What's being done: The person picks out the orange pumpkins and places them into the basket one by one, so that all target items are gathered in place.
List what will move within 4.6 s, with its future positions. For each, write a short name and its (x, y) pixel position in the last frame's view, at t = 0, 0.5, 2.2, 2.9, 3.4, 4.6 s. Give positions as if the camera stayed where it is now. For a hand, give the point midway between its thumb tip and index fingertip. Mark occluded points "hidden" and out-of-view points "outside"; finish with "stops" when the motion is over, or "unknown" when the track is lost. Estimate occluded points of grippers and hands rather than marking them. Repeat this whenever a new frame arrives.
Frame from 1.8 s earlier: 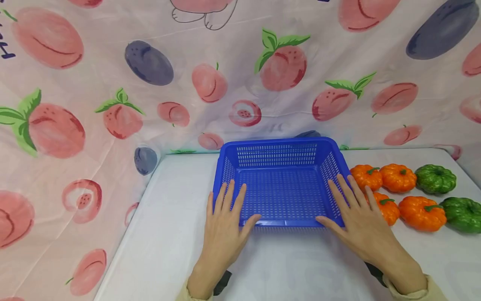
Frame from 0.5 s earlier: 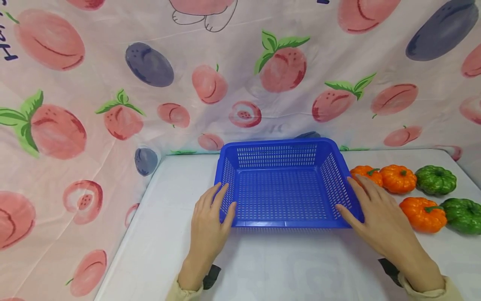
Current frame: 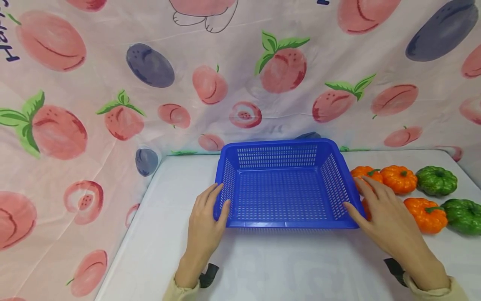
small orange pumpkin: (367, 209) (367, 209) (367, 209) (376, 208) (378, 208) (378, 194)
right hand: (350, 191) (357, 191) (370, 202) (371, 205) (372, 204) (373, 192)

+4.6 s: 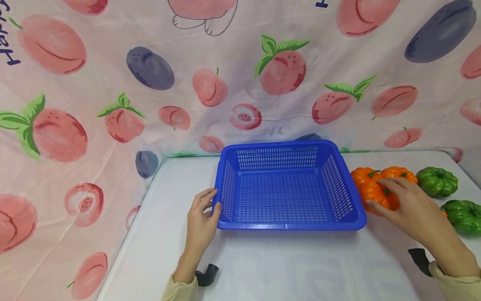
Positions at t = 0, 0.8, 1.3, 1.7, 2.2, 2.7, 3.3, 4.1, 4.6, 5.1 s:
small orange pumpkin: (378, 196) (378, 187) (377, 183) (371, 180) (366, 178) (358, 176) (345, 171) (334, 168) (329, 167) (324, 165)
right hand: (373, 193) (373, 185) (371, 181) (365, 178) (360, 175) (353, 173) (341, 168) (330, 166) (325, 164) (319, 162)

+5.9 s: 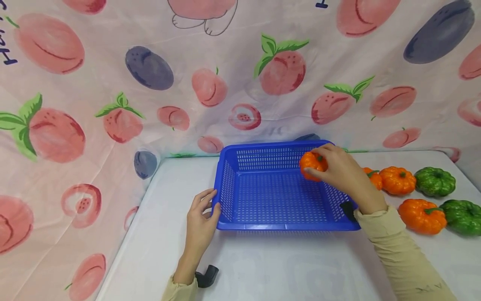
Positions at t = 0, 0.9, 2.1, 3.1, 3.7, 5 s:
small orange pumpkin: (313, 166) (309, 169) (309, 173) stops
right hand: (310, 162) (305, 164) (302, 169) (303, 168) (303, 166) (317, 161)

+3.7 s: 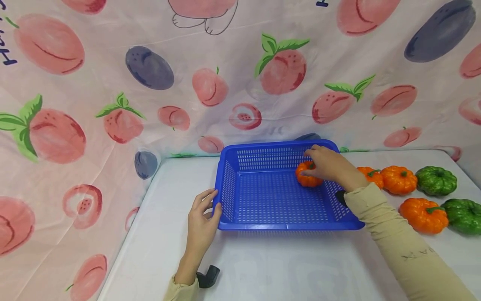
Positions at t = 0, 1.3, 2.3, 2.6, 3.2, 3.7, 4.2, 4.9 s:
right hand: (304, 166) (317, 160) (334, 160) (339, 160) (349, 161) (357, 166) (358, 169) (359, 176)

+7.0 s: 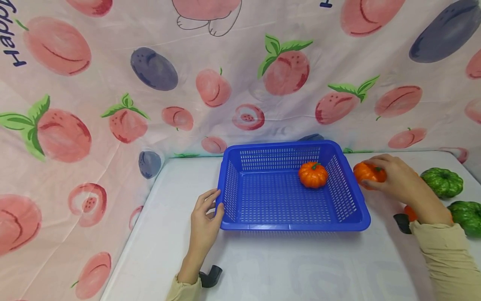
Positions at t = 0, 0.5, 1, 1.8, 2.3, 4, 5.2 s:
small orange pumpkin: (370, 174) (370, 170) (371, 169) (368, 166) (362, 166) (339, 176) (329, 187)
right hand: (364, 174) (365, 171) (365, 168) (363, 166) (356, 167) (333, 179) (325, 191)

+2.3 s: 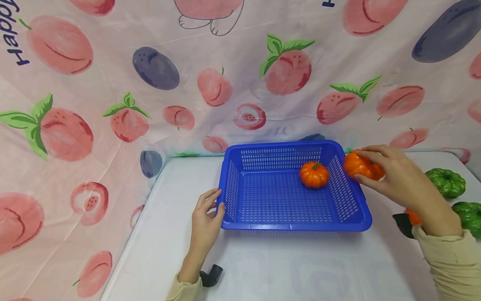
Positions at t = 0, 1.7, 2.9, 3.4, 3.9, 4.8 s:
small orange pumpkin: (364, 166) (340, 176) (330, 187) (325, 193) (322, 197) (321, 201)
right hand: (358, 167) (335, 179) (326, 191) (322, 195) (318, 200) (316, 202)

